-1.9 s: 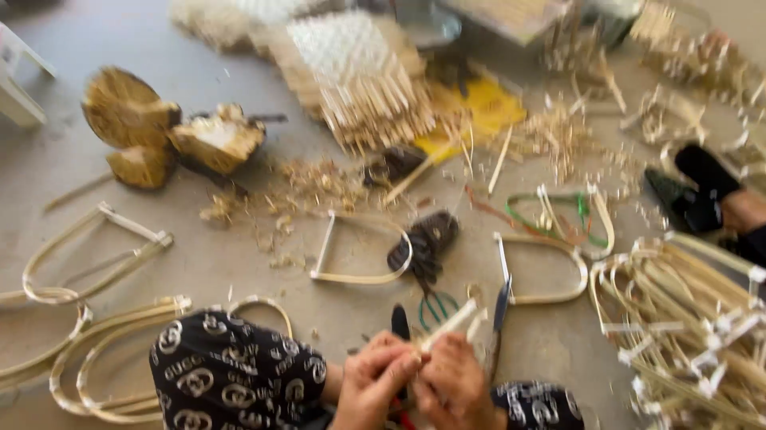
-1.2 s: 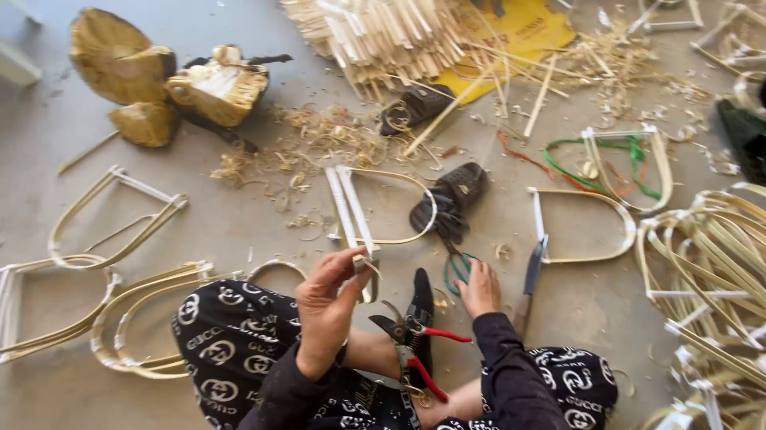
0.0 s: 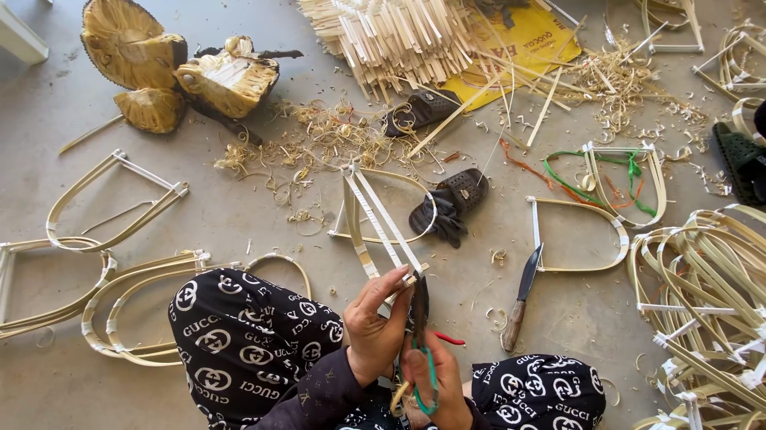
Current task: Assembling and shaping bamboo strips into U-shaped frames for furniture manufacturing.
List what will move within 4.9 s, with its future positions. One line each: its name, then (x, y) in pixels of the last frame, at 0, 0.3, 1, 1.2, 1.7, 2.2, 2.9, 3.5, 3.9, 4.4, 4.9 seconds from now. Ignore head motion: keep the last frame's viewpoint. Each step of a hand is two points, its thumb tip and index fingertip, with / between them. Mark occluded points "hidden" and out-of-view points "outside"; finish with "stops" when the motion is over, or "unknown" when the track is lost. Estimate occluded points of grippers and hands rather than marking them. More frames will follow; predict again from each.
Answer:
U-shaped bamboo frame with white crossbars: (378, 239) (363, 244) (424, 303) (429, 307) (427, 302) (445, 324) (474, 289) (466, 288) (466, 288) (459, 269) (491, 286)
green-handled scissors: (420, 352) (473, 314) (465, 301) stops
left hand: (409, 289)/(403, 267) (381, 280)/(373, 252) (389, 309)/(406, 276) (380, 302)/(407, 274) (380, 259)/(384, 231) (369, 251)/(390, 262) (381, 269)/(404, 245) (467, 358)/(470, 311) (451, 337)/(458, 311) (396, 291)/(409, 274) (413, 306)/(433, 291)
right hand: (415, 355)/(401, 336) (474, 316)/(456, 302) (463, 292)/(460, 274) (458, 295)/(446, 276) (470, 361)/(477, 345) (461, 426)/(460, 403) (525, 316)/(523, 299) (480, 321)/(463, 320) (493, 316)/(476, 309) (508, 312)/(496, 293) (485, 371)/(494, 343)

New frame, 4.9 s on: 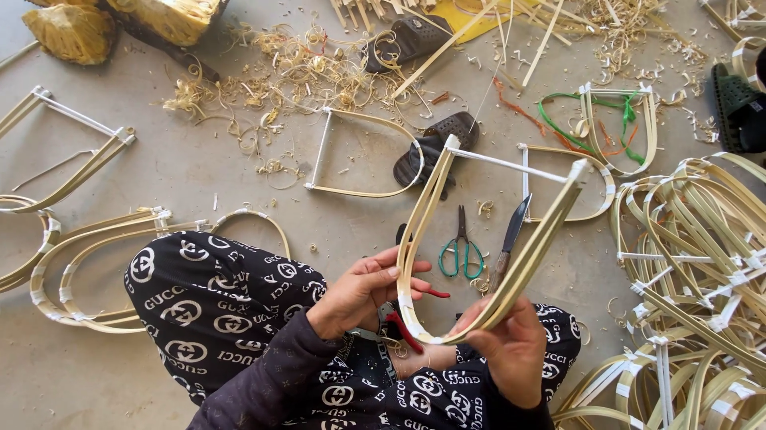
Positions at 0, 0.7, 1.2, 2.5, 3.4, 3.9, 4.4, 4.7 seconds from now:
U-shaped bamboo frame with white crossbars: (481, 245) (367, 240) (356, 244) (391, 313) (423, 320) (438, 334) (439, 339) (434, 332)
dark grey work glove: (431, 165) (431, 165) (405, 182) (394, 267) (346, 296) (350, 292) (342, 330) (360, 290)
left hand: (397, 267)/(418, 249) (357, 292)/(360, 279) (366, 315)/(374, 298) (358, 367)/(372, 352) (354, 380)/(365, 358) (357, 377)/(370, 350) (357, 369)/(366, 343) (354, 368)/(363, 337)
right hand: (473, 335)/(482, 305) (427, 219)/(430, 207) (419, 204)/(418, 166) (382, 299)/(387, 287) (359, 328)/(363, 318) (371, 326)/(374, 316) (363, 362)/(359, 349) (382, 327)/(385, 314)

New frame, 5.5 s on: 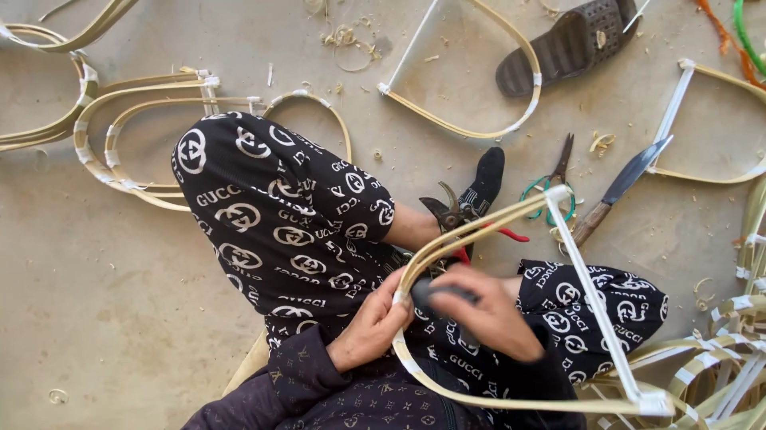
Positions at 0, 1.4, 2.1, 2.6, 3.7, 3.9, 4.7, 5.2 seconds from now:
U-shaped bamboo frame with white crossbars: (521, 311) (500, 191) (558, 203) (564, 243) (562, 229) (561, 248) (525, 206) (473, 202)
dark grey work glove: (439, 299) (533, 261) (532, 286) (537, 226) (477, 266) (479, 249) (461, 271) (587, 158)
left hand: (409, 302)/(421, 265) (400, 246)/(407, 206) (443, 282)/(454, 261) (437, 298)/(457, 276) (447, 295)/(465, 284) (466, 312)/(475, 301) (426, 268)/(441, 244) (401, 249)/(418, 215)
right hand: (429, 310)/(423, 303) (550, 237)/(543, 222) (527, 254)/(529, 220) (512, 215)/(519, 211) (464, 239)/(483, 215) (461, 231)/(473, 221) (455, 246)/(460, 206) (592, 146)/(604, 127)

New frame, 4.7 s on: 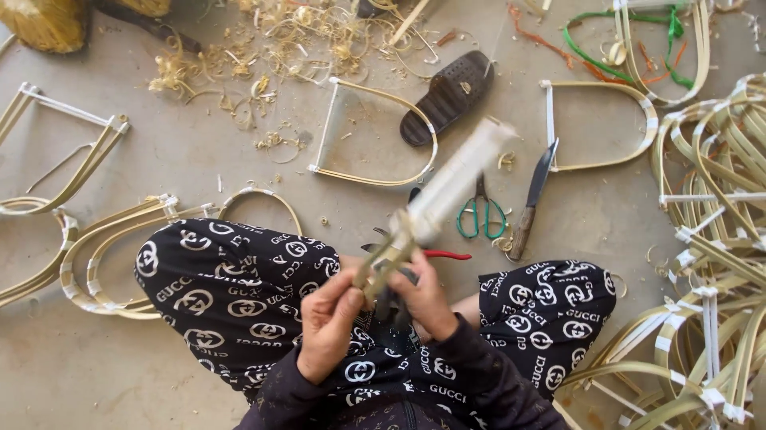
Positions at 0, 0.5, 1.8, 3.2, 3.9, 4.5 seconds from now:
U-shaped bamboo frame with white crossbars: (425, 221) (383, 229) (443, 299) (434, 251) (399, 334) (390, 291)
dark grey work glove: (395, 290) (479, 172) (431, 115) stops
left hand: (358, 294)/(369, 271) (332, 283)/(344, 252) (352, 231)/(406, 243) (338, 257)/(365, 234) (380, 239)/(397, 222) (333, 221)/(346, 202)
right hand: (391, 273)/(391, 239) (482, 163)/(489, 147) (514, 365)/(493, 365) (489, 274)/(477, 235) (400, 422)/(387, 421) (410, 363)/(407, 337)

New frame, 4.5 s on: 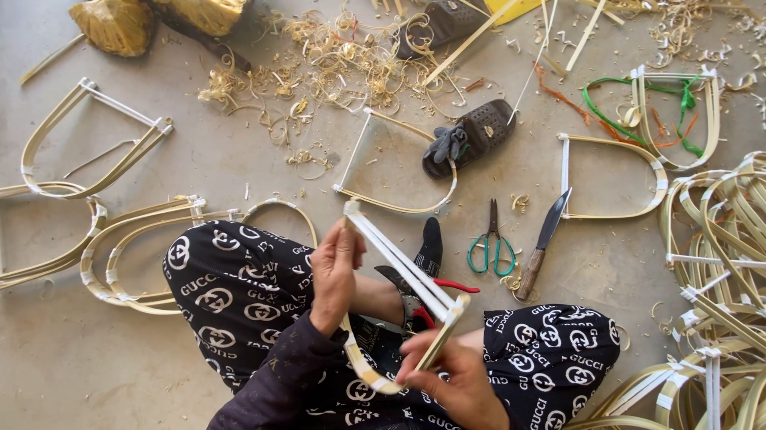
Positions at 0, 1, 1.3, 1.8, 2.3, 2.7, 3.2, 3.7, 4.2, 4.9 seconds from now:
U-shaped bamboo frame with white crossbars: (395, 305) (441, 311) (424, 343) (391, 317) (398, 327) (397, 319) (401, 328) (402, 334) (415, 328) (422, 341)
dark grey work glove: (448, 147) (448, 147) (448, 147) (448, 147) (431, 145) (432, 210) (353, 271) (353, 351) (376, 272) (393, 300)
left hand: (349, 233)/(362, 216) (409, 365)/(418, 310) (408, 285)/(423, 260) (354, 240)/(363, 223) (356, 257)/(374, 265) (347, 255)/(366, 266) (342, 258)/(361, 268) (355, 265)/(371, 261) (355, 256)/(379, 250) (361, 265)/(387, 253)
right hand: (409, 376)/(407, 351) (459, 294)/(446, 277) (435, 311)/(421, 293) (435, 250)/(425, 239) (432, 145)/(445, 120) (458, 218)/(458, 200) (363, 274)/(366, 249) (373, 351)/(350, 334) (386, 272)/(389, 252) (404, 299)/(405, 284)

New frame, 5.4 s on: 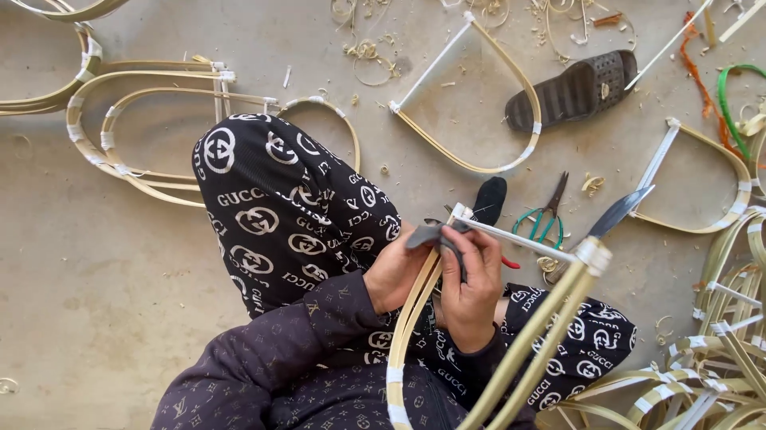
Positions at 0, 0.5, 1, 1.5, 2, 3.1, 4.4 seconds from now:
U-shaped bamboo frame with white crossbars: (491, 328) (474, 335) (379, 277) (440, 290) (509, 270) (436, 335) (474, 329)
dark grey work glove: (438, 242) (382, 353) (564, 199) (548, 104) stops
left hand: (422, 224)/(450, 230) (437, 232)/(461, 238) (414, 213)/(428, 231) (416, 197)/(432, 193) (463, 296)/(472, 254) (485, 253)/(504, 252) (521, 269)/(540, 241)
right hand: (442, 249)/(448, 230) (395, 375)/(387, 366) (591, 211)/(594, 181) (517, 219)/(503, 197) (527, 266)/(528, 241) (495, 255)/(525, 238) (491, 273)/(483, 261)

